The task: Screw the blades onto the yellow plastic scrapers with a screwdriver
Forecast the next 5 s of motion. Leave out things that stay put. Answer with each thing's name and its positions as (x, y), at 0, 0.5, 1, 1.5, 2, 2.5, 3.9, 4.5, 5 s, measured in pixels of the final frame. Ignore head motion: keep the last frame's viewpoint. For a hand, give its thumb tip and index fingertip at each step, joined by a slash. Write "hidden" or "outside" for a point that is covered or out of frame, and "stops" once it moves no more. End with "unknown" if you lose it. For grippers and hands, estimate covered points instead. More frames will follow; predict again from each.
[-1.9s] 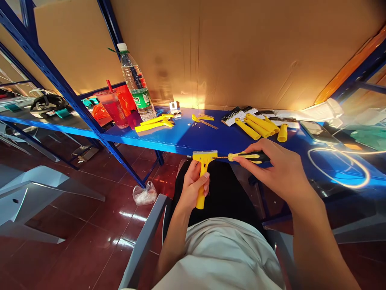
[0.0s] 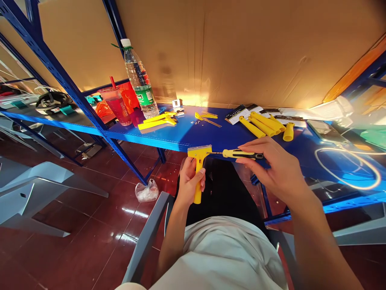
yellow plastic scraper: (199, 165) (200, 165) (200, 166) (197, 165) (198, 165) (196, 164) (197, 164) (201, 166) (209, 169)
yellow and black screwdriver: (239, 155) (237, 154) (239, 155) (233, 156) (239, 159) (233, 154) (243, 156) (244, 149) (248, 149)
left hand: (209, 168)/(201, 156) (210, 168)/(202, 156) (209, 168)/(202, 155) (207, 167)/(198, 155) (207, 168)/(201, 159) (204, 166)/(197, 155) (205, 168)/(199, 157) (209, 169)/(203, 156) (219, 173)/(211, 160)
right hand: (239, 159)/(240, 152) (238, 160)/(234, 150) (240, 160)/(236, 153) (229, 159)/(230, 151) (227, 160)/(239, 159) (239, 158)/(239, 148) (237, 159)/(243, 153) (243, 154)/(247, 140) (244, 155)/(247, 135)

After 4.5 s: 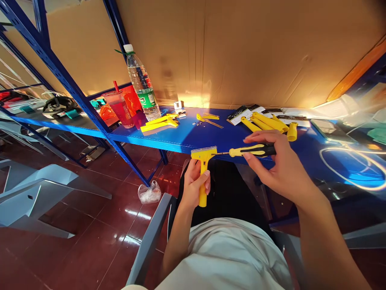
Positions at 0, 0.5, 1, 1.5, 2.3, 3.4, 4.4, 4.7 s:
yellow plastic scraper: (204, 168) (212, 170) (215, 171) (215, 172) (213, 171) (224, 174) stops
yellow and black screwdriver: (247, 151) (251, 150) (252, 149) (254, 146) (247, 150) (263, 151) (254, 149) (248, 152)
left hand: (212, 170)/(205, 157) (221, 174)/(214, 162) (224, 175)/(216, 161) (224, 175)/(217, 162) (223, 175)/(215, 162) (235, 177)/(222, 163) (236, 178)/(221, 168) (234, 177)/(220, 168)
right hand: (245, 156)/(250, 141) (247, 157)/(250, 136) (246, 157)/(256, 128) (243, 156)/(264, 125) (242, 157)/(248, 137) (247, 157)/(269, 137) (243, 157)/(256, 130) (242, 160)/(247, 137)

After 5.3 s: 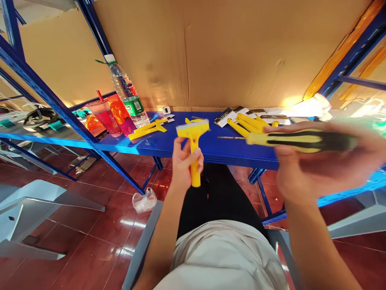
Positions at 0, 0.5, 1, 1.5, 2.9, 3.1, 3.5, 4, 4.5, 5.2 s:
yellow plastic scraper: (194, 145) (150, 119) (112, 135) (106, 135) (93, 133) (101, 132) (123, 133) (121, 127) (99, 126) (110, 134)
yellow and black screwdriver: (289, 140) (327, 123) (273, 132) (274, 132) (240, 143) (240, 142) (238, 142) (227, 118) (183, 100) (170, 114)
left hand: (203, 151)/(188, 140) (153, 121)/(146, 111) (114, 130)/(109, 128) (107, 131)/(101, 131) (96, 129)/(94, 130) (92, 123)/(103, 128) (120, 123)/(120, 129) (123, 118)/(123, 127) (101, 116)/(105, 126) (110, 122)/(116, 133)
right hand: (264, 147)/(322, 124) (298, 134)/(379, 98) (251, 149)/(298, 114) (251, 151)/(299, 115) (230, 154)/(254, 125) (231, 154)/(254, 125) (231, 153)/(249, 125) (227, 121)/(229, 102) (178, 99)/(177, 95) (164, 119)/(170, 117)

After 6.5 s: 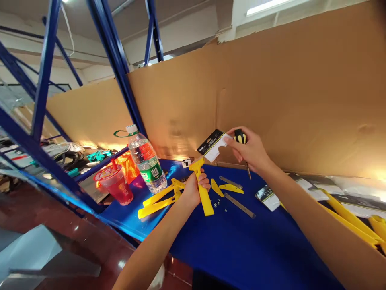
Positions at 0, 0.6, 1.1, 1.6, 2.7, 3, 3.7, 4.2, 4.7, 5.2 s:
yellow plastic scraper: (201, 181) (195, 180) (207, 179) (220, 183) (222, 198) (221, 192) (220, 190) (222, 191) stops
yellow and black screwdriver: (242, 143) (271, 204) (270, 209) (268, 203) (270, 203) (269, 206) (270, 209) (270, 210) (272, 206) (274, 206)
black and white packaging card: (214, 145) (251, 185) (250, 192) (242, 189) (248, 199) (245, 194) (247, 193) (248, 194) (256, 189) (257, 186)
left hand: (203, 172)/(201, 171) (187, 164)/(203, 165) (208, 163)/(213, 169) (226, 163)/(237, 173) (246, 184)/(237, 188) (243, 184)/(235, 182) (243, 182)/(231, 179) (245, 185)/(231, 180) (247, 182)/(234, 182) (245, 181)/(232, 182)
right hand: (221, 140)/(228, 136) (253, 178)/(262, 185) (248, 183)/(255, 188) (249, 183)/(254, 187) (246, 185)/(262, 188) (247, 184)/(257, 188) (247, 192)/(251, 190) (244, 195)/(250, 192) (248, 189)/(256, 189) (251, 188)/(259, 188)

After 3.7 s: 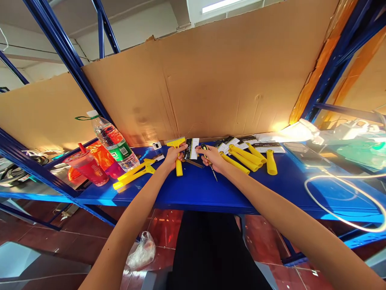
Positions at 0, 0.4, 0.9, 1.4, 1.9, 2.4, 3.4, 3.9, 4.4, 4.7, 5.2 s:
yellow plastic scraper: (178, 155) (179, 155) (179, 155) (179, 155) (176, 151) (169, 146) (173, 142) (173, 144) (178, 146) (178, 145) (177, 143)
black and white packaging card: (192, 149) (192, 150) (196, 145) (197, 143) (197, 141) (192, 147) (195, 143) (188, 150) (187, 154) (187, 154) (189, 151)
left hand: (191, 145)/(186, 146) (192, 146)/(186, 147) (193, 143)/(188, 147) (192, 142)/(187, 148) (174, 135)/(181, 141) (157, 135)/(166, 136) (174, 135)/(178, 138) (174, 136)/(177, 141) (177, 136)/(181, 143) (177, 136)/(181, 141) (173, 134)/(175, 138)
right hand: (192, 149)/(198, 149) (190, 152)/(197, 151) (193, 147)/(201, 148) (195, 146)/(203, 147) (196, 143)/(203, 144) (191, 150)/(198, 149) (193, 146)/(202, 149) (191, 148)/(193, 153) (188, 151)/(195, 159) (188, 149)/(195, 157) (189, 151)/(195, 152)

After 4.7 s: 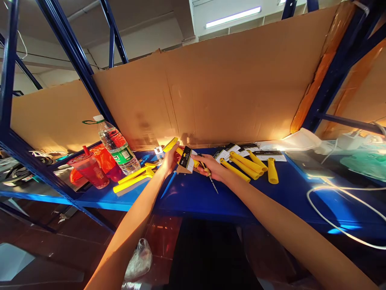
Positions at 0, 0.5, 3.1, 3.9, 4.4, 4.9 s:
yellow plastic scraper: (179, 151) (178, 148) (186, 145) (187, 147) (148, 164) (121, 217)
black and white packaging card: (188, 160) (189, 156) (181, 140) (186, 144) (145, 159) (115, 205)
left hand: (179, 141)/(182, 146) (174, 139)/(176, 143) (171, 137)/(176, 141) (188, 149)/(187, 144) (147, 163)/(149, 162) (119, 209)/(123, 202)
right hand: (189, 154)/(195, 162) (190, 156)/(196, 158) (189, 160)/(190, 154) (188, 167)/(188, 158) unknown

